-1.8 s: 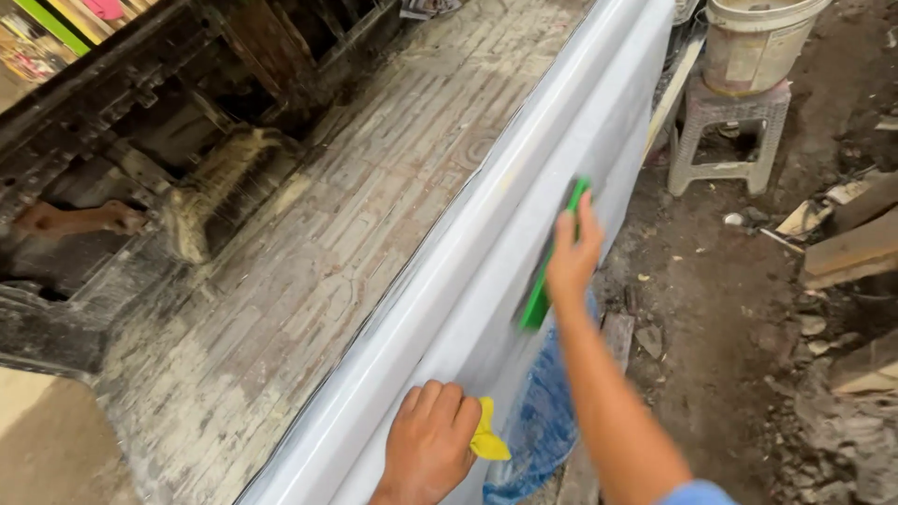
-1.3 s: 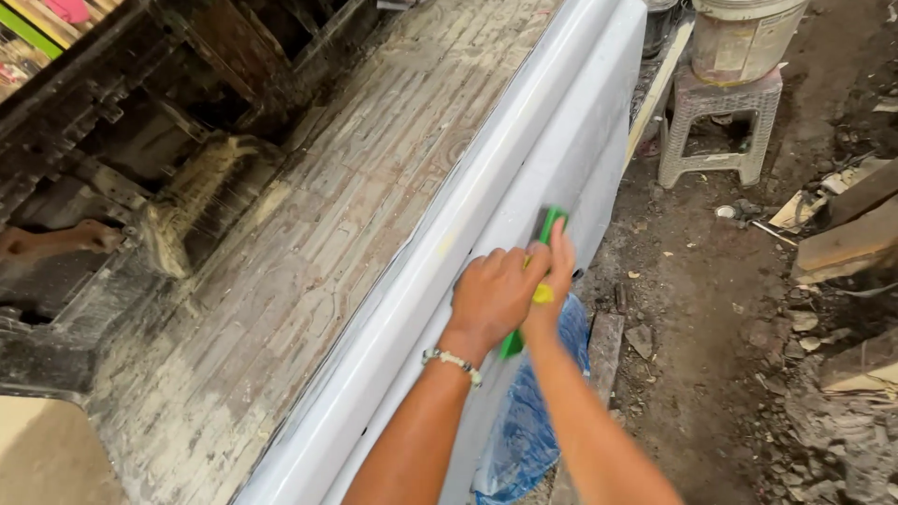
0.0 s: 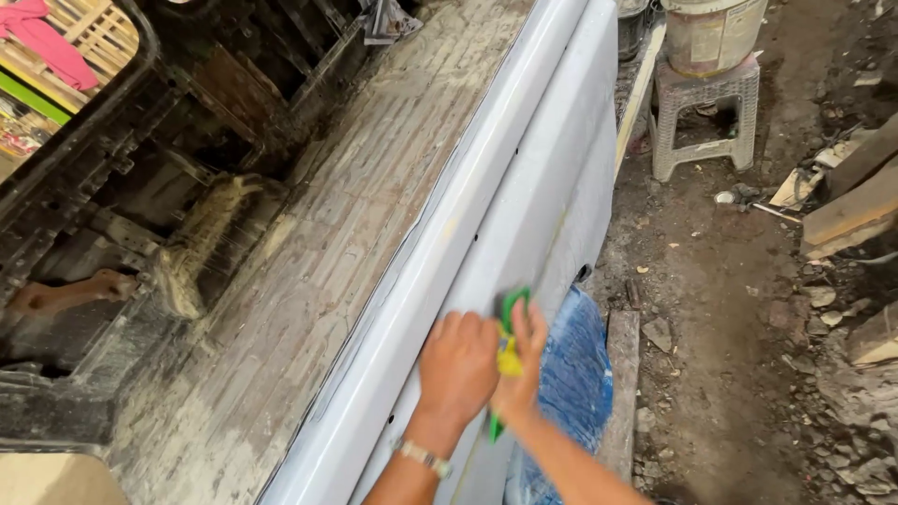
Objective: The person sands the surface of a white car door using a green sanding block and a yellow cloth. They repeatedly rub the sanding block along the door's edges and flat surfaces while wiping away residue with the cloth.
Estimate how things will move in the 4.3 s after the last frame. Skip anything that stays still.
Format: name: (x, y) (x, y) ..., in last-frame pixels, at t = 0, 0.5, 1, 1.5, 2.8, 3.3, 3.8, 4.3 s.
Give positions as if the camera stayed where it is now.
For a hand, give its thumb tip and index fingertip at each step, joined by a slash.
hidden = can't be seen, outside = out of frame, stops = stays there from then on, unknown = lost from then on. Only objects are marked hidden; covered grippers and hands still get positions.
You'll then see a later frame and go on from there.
green sanding block: (507, 365) (486, 434) (481, 464) (492, 406) (474, 449) (495, 367) (524, 328) (532, 298)
yellow and grey cloth: (505, 356) (508, 356) (457, 478) (457, 476) (478, 414) (499, 353) (534, 278) (534, 273)
left hand: (491, 344)/(491, 340) (495, 341)/(492, 338) (457, 477)/(459, 450) (447, 475)/(455, 446) (471, 413)/(472, 388) (482, 353)/(489, 327) (525, 280)/(523, 258) (531, 267)/(522, 251)
right hand: (479, 343)/(521, 299) (486, 404)/(506, 368) (469, 439)/(493, 396) (484, 377)/(504, 339) (474, 414)/(495, 377) (480, 336)/(514, 295) (515, 312)/(532, 278) (524, 272)/(549, 243)

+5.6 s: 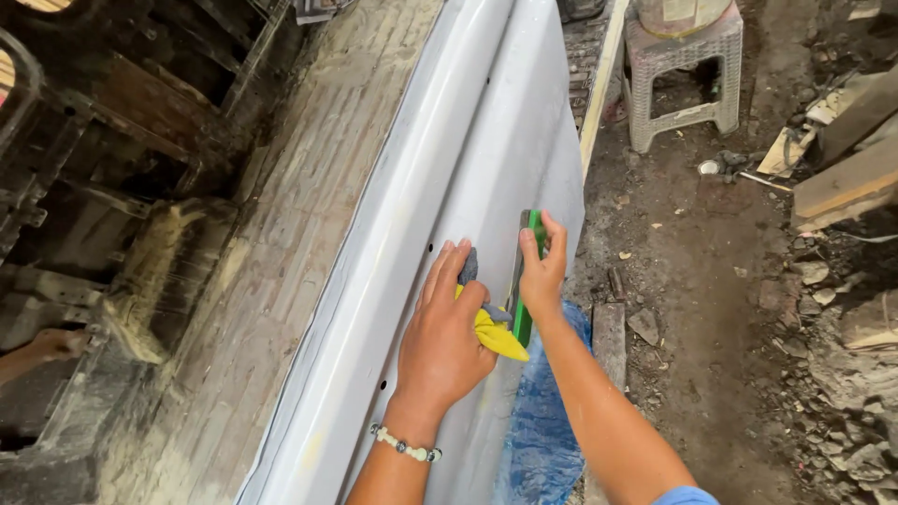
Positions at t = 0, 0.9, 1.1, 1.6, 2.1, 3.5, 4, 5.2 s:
green sanding block: (525, 278) (525, 287) (492, 383) (515, 329) (512, 355) (533, 275) (516, 341) (524, 334)
yellow and grey cloth: (490, 325) (501, 335) (495, 341) (504, 338) (503, 331) (513, 337) (513, 335) (503, 341)
left hand: (487, 329)/(479, 309) (492, 331)/(494, 310) (494, 330)/(492, 313) (492, 329)/(494, 311) (496, 323)/(495, 308) (508, 329)/(502, 312) (504, 327)/(503, 309) (517, 342)/(499, 314)
right hand: (526, 233)/(540, 214) (524, 244)/(539, 231) (492, 332)/(513, 308) (511, 275)/(528, 259) (480, 317)/(520, 277) (533, 226)/(546, 217) (509, 283)/(528, 265) (533, 271)/(546, 265)

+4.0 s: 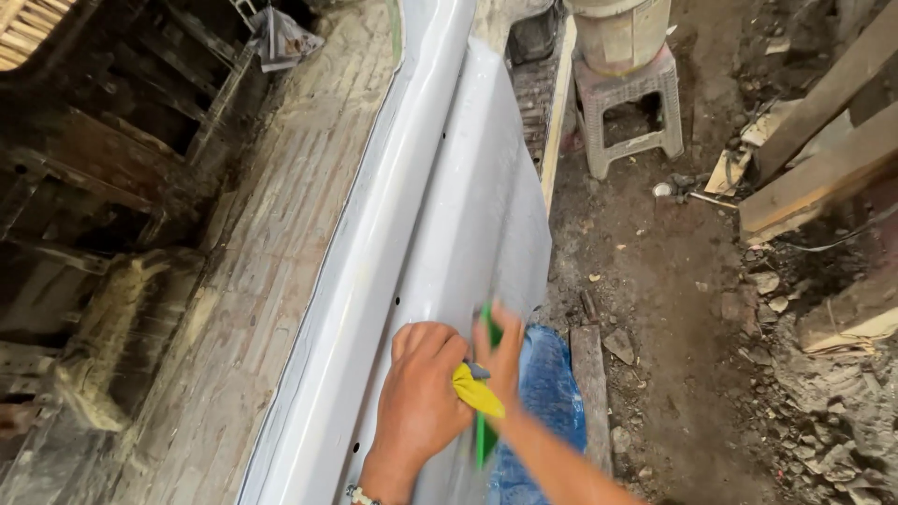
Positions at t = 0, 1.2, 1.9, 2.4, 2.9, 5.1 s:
green sanding block: (485, 384) (494, 375) (547, 319) (608, 259) (591, 168) hidden
yellow and grey cloth: (476, 389) (466, 395) (497, 375) hidden hidden hidden
left hand: (466, 379)/(464, 362) (480, 395)/(460, 368) (479, 375)/(480, 346) unknown
right hand: (475, 325)/(493, 306) (499, 311)/(511, 303) (552, 252)/(556, 249) (606, 208)/(583, 235) (588, 132)/(576, 156) unknown

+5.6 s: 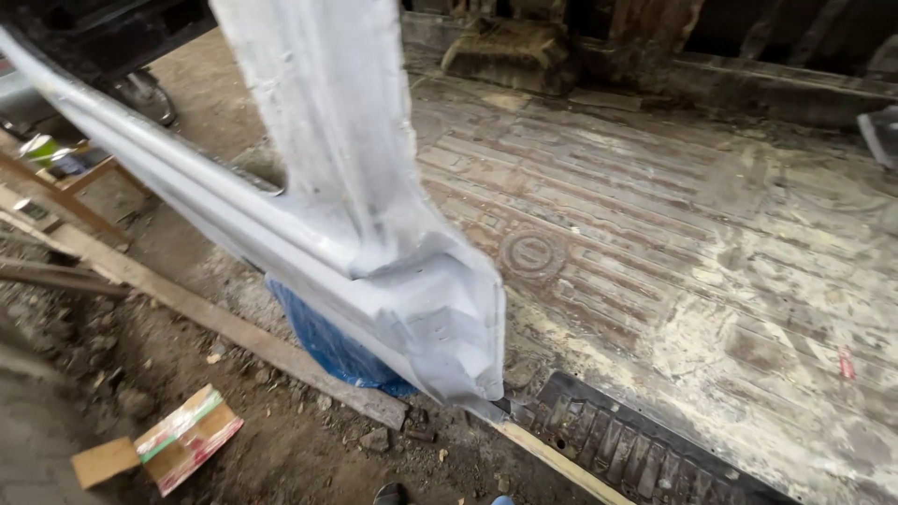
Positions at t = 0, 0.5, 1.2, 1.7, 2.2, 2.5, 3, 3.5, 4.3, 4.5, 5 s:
green sanding block: hidden outside outside (567, 438) (310, 191) (328, 195) (314, 197) (356, 270) (382, 291) (379, 287) (327, 252)
yellow and grey cloth: hidden hidden outside (524, 385) (332, 210) (391, 243) (408, 241) (335, 229) (404, 316) (456, 357) (332, 212)

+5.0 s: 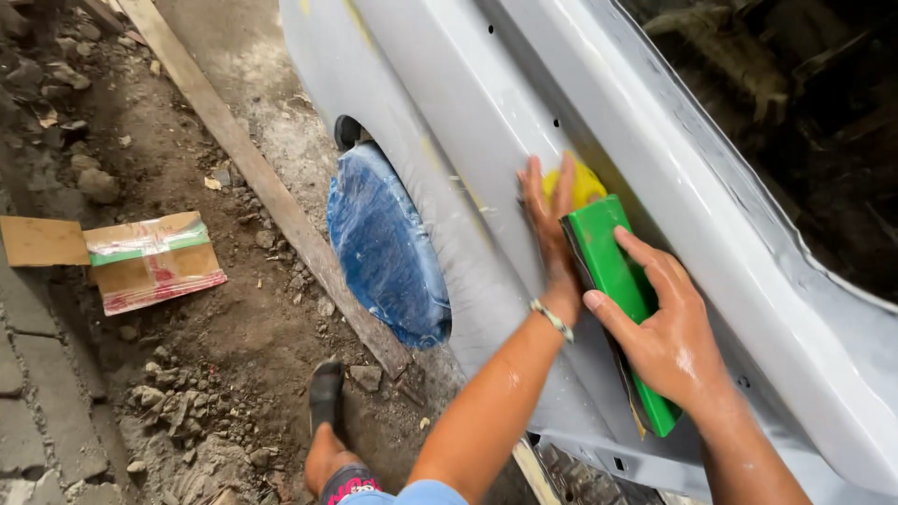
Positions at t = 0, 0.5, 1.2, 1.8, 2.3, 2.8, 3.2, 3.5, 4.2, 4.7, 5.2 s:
green sanding block: (622, 311) (602, 248) outside outside (657, 179) (561, 139) (519, 80) (497, 86) (472, 40) outside outside
yellow and grey cloth: (572, 188) (478, 8) (773, 241) (831, 389) outside outside (487, 65) (548, 48) (633, 39) outside (645, 100)
left hand: (594, 196)/(565, 158) outside (788, 262)/(800, 218) (811, 400)/(864, 401) (564, 40)/outside outside (485, 46)/(505, 36) (509, 9)/(528, 13) outside outside outside
right hand: (591, 301)/(622, 231) (581, 247)/(618, 174) (894, 486)/outside (828, 469)/outside (605, 223)/(694, 170) (531, 179)/(565, 108) (502, 71)/(544, 25) (563, 61)/(560, 50) (612, 62)/outside (586, 1)/outside (662, 124)/(663, 28)

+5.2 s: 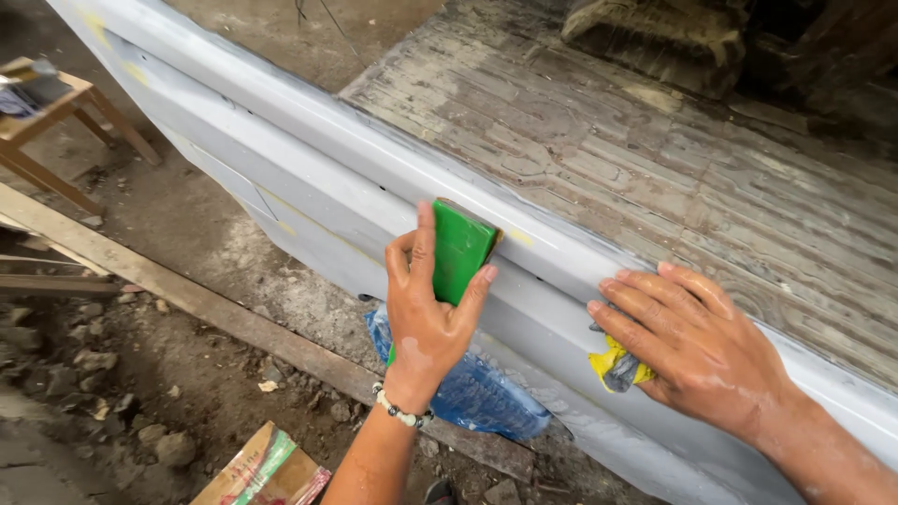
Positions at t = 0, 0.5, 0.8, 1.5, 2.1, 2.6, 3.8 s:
green sanding block: (442, 278) (483, 303) (454, 258) (474, 285) (472, 294) (487, 285) (437, 318)
yellow and grey cloth: (619, 365) (612, 367) (612, 351) (609, 345) (600, 351) (610, 346) (514, 307)
left hand: (492, 272)/(425, 207) (527, 276)/(493, 222) (517, 254)/(470, 200) (534, 263)/(501, 205) (515, 255)/(473, 197) (525, 258)/(483, 202) (484, 337)/(433, 271)
right hand: (643, 362)/(598, 304) (635, 370)/(589, 300) (625, 364)/(593, 296) (620, 348)/(587, 285) (614, 357)/(581, 291) (620, 352)/(591, 291) (524, 302)/(489, 239)

